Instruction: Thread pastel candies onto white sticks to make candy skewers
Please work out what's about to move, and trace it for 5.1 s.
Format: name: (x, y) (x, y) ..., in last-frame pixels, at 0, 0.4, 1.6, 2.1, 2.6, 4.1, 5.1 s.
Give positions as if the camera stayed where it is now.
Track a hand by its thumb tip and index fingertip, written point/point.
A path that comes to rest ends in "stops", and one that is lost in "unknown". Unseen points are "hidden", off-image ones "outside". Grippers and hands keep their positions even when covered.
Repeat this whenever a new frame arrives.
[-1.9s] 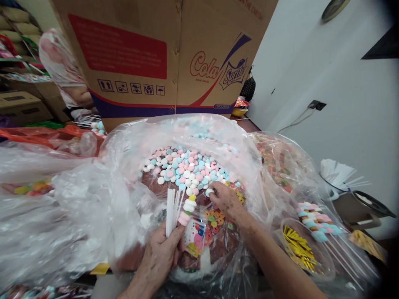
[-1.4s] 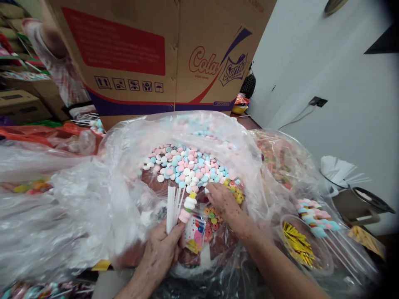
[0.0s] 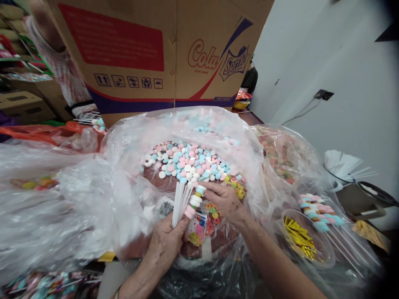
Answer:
bundle of white sticks: (180, 203) (179, 203) (170, 204) hidden hidden (171, 203) (171, 203)
pink, white and blue candy skewer: (194, 204) (191, 205) (195, 206) (318, 183) (312, 202) hidden hidden
right hand: (203, 191)/(197, 184) (199, 197)/(191, 191) (199, 207)/(201, 185) (324, 183)/(320, 163) (318, 201)/(314, 199) (209, 184)/(201, 186) (210, 190)/(206, 191)

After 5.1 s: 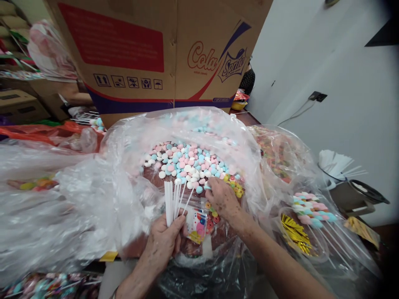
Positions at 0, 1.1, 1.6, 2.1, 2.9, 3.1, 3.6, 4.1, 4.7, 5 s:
right hand: (210, 190)/(206, 191) (207, 194)/(205, 200) (205, 194)/(200, 197) (206, 195)/(202, 193) (207, 191)/(204, 193) (209, 187)/(207, 188) (209, 190)/(207, 191) (208, 191)/(205, 194) (208, 190)/(202, 190) (207, 191)/(202, 190)

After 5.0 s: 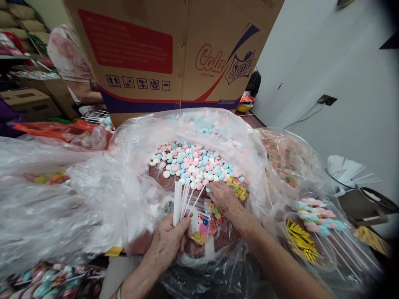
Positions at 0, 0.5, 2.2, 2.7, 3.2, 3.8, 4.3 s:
blue round candy: (208, 189) (208, 185) (188, 208) (191, 207) stops
right hand: (211, 192)/(205, 191) (209, 185)/(210, 183) (193, 208)/(180, 200) (236, 186)/(230, 188) (223, 197)/(222, 201) (226, 196)/(221, 199) (223, 195)/(218, 197)

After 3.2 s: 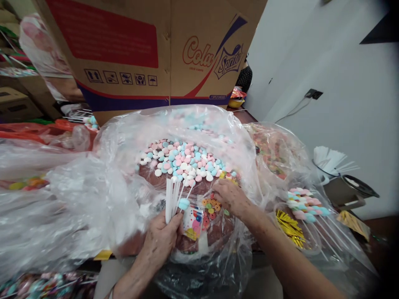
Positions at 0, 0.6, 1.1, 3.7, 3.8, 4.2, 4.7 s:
right hand: (216, 193)/(216, 196) (219, 191)/(214, 195) (216, 191)/(211, 192) (195, 179)/(197, 180) (194, 181)/(194, 182) (190, 190)/(189, 192) (206, 188)/(195, 186)

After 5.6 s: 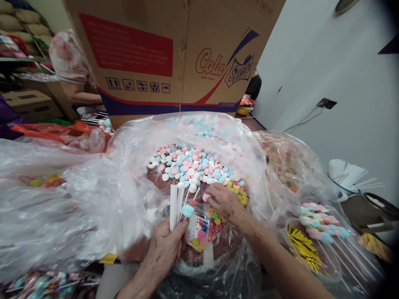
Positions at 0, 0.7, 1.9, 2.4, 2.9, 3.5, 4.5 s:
pink round candy: (206, 198) (204, 198) (205, 190) (200, 198) (196, 200) (193, 198) (193, 198)
right hand: (209, 194)/(207, 198) (206, 197)/(201, 199) (205, 191)/(201, 184) (201, 202)/(192, 195) (217, 224)/(209, 205) (222, 241)/(213, 231) (223, 241)/(215, 231)

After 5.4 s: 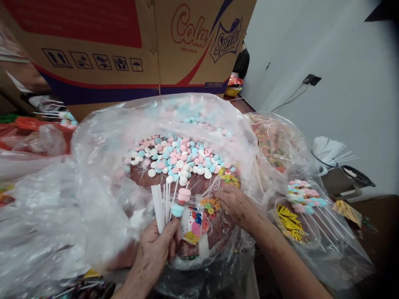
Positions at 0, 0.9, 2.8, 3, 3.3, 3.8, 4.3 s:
bundle of white sticks: (161, 207) (162, 206) (174, 207) (171, 207) (167, 207) stops
white stick threaded with candies: (181, 203) (182, 203) (191, 209) (187, 209) (185, 206) stops
blue round candy: (178, 211) (178, 210) (187, 215) (184, 214) (181, 213) stops
red ring candy: (181, 203) (182, 203) (191, 210) (189, 209) (185, 207) stops
pink round candy: (184, 195) (185, 194) (195, 204) (193, 202) (188, 199) (187, 198) (186, 197)
orange ring candy: hidden (217, 206) (199, 198) (194, 197) (192, 192) (190, 190) (189, 189)
white round candy: hidden hidden hidden hidden (207, 178) (207, 178) (206, 187)
right hand: (220, 200)/(218, 205) (219, 204)/(218, 211) (204, 200)/(195, 199) (199, 201)/(190, 200) (209, 170)/(204, 167) (209, 175)/(205, 174) (210, 184)/(206, 186)

